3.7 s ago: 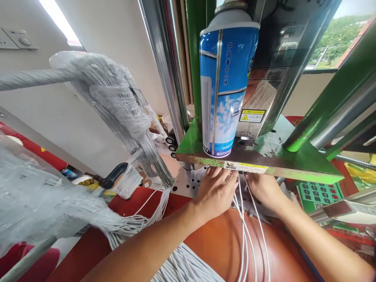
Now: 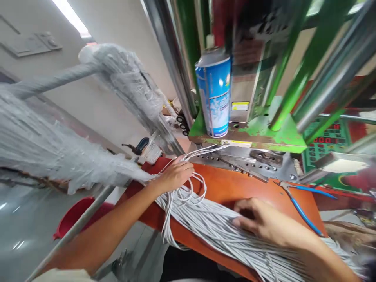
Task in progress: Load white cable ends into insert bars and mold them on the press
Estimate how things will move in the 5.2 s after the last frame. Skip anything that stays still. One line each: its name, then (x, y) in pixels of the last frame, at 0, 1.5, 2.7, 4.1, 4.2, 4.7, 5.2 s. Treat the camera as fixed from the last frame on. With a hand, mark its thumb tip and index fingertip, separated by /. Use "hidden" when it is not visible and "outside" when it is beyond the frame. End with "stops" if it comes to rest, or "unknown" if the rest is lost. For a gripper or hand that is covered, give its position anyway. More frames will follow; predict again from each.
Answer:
metal insert bar: (244, 170) (244, 170) (241, 176) (244, 177) (244, 178) (247, 176) (242, 178)
bunch of four white cables: hidden (252, 258) (228, 206) (226, 207) (225, 208) (229, 205) (223, 208)
left hand: (188, 172)/(193, 174) (284, 250)/(280, 257) (250, 192)/(245, 196) (239, 175)/(236, 185) (239, 175)/(236, 185) (237, 171)/(232, 179) (232, 172)/(229, 181)

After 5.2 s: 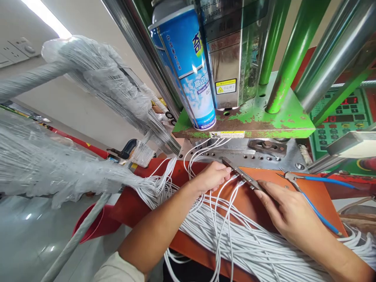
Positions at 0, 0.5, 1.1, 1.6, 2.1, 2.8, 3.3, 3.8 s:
metal insert bar: (242, 175) (232, 177) (233, 180) (233, 180) (231, 184) (233, 188) stops
bunch of four white cables: (191, 158) (191, 158) (191, 158) (191, 158) (201, 155) (208, 149) (215, 151) (210, 147)
bunch of four white cables: (221, 211) (221, 217) (221, 222) (221, 223) stops
left hand: (231, 169)/(227, 179) (240, 207)/(234, 206) (234, 203)/(231, 210) (239, 201)/(237, 208) (218, 160)/(213, 164) (217, 157)/(212, 141) (227, 143)/(224, 149) (226, 125)/(228, 138)
right hand: (258, 195)/(253, 190) (251, 192)/(249, 193) (252, 194)/(255, 201) (252, 197)/(252, 201) (250, 197)/(244, 194) (253, 192)/(247, 188) unknown

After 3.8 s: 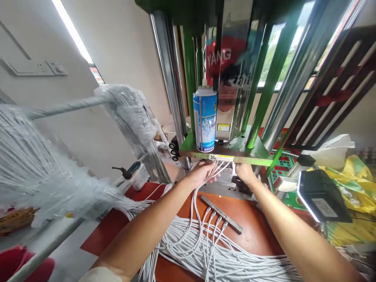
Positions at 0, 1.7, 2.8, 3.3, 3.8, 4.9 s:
bunch of four white cables: (206, 177) (199, 215) hidden hidden hidden hidden
bunch of four white cables: (210, 239) (210, 239) (216, 250) (221, 200) (225, 205) (227, 204)
left hand: (220, 163)/(220, 171) (208, 210)/(214, 209) (229, 260)/(227, 228) (228, 184)/(222, 189) (220, 175)/(223, 168) unknown
right hand: (229, 157)/(231, 153) (281, 256)/(268, 238) (237, 219)/(234, 221) unknown

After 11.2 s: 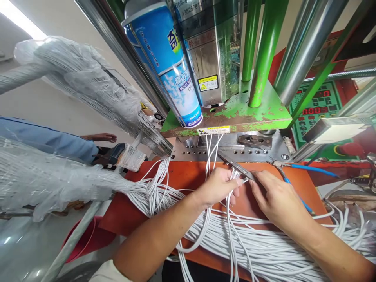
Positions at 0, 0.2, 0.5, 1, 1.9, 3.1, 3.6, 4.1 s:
metal insert bar: (237, 167) (239, 168) (241, 166) (238, 167) (241, 171) (234, 176) (230, 175) (237, 179)
left hand: (248, 182)/(241, 189) (246, 179)/(240, 188) (236, 171)/(235, 179) (239, 173)/(236, 181) (228, 166)/(227, 176) (212, 148)/(211, 146) (219, 135)/(223, 141) (221, 135)/(225, 142)
right hand: (251, 182)/(251, 183) (248, 183)/(250, 187) (255, 178)/(252, 176) (252, 180)/(250, 178) (257, 180)/(254, 179) (245, 186)/(242, 181) (248, 181)/(242, 173) unknown

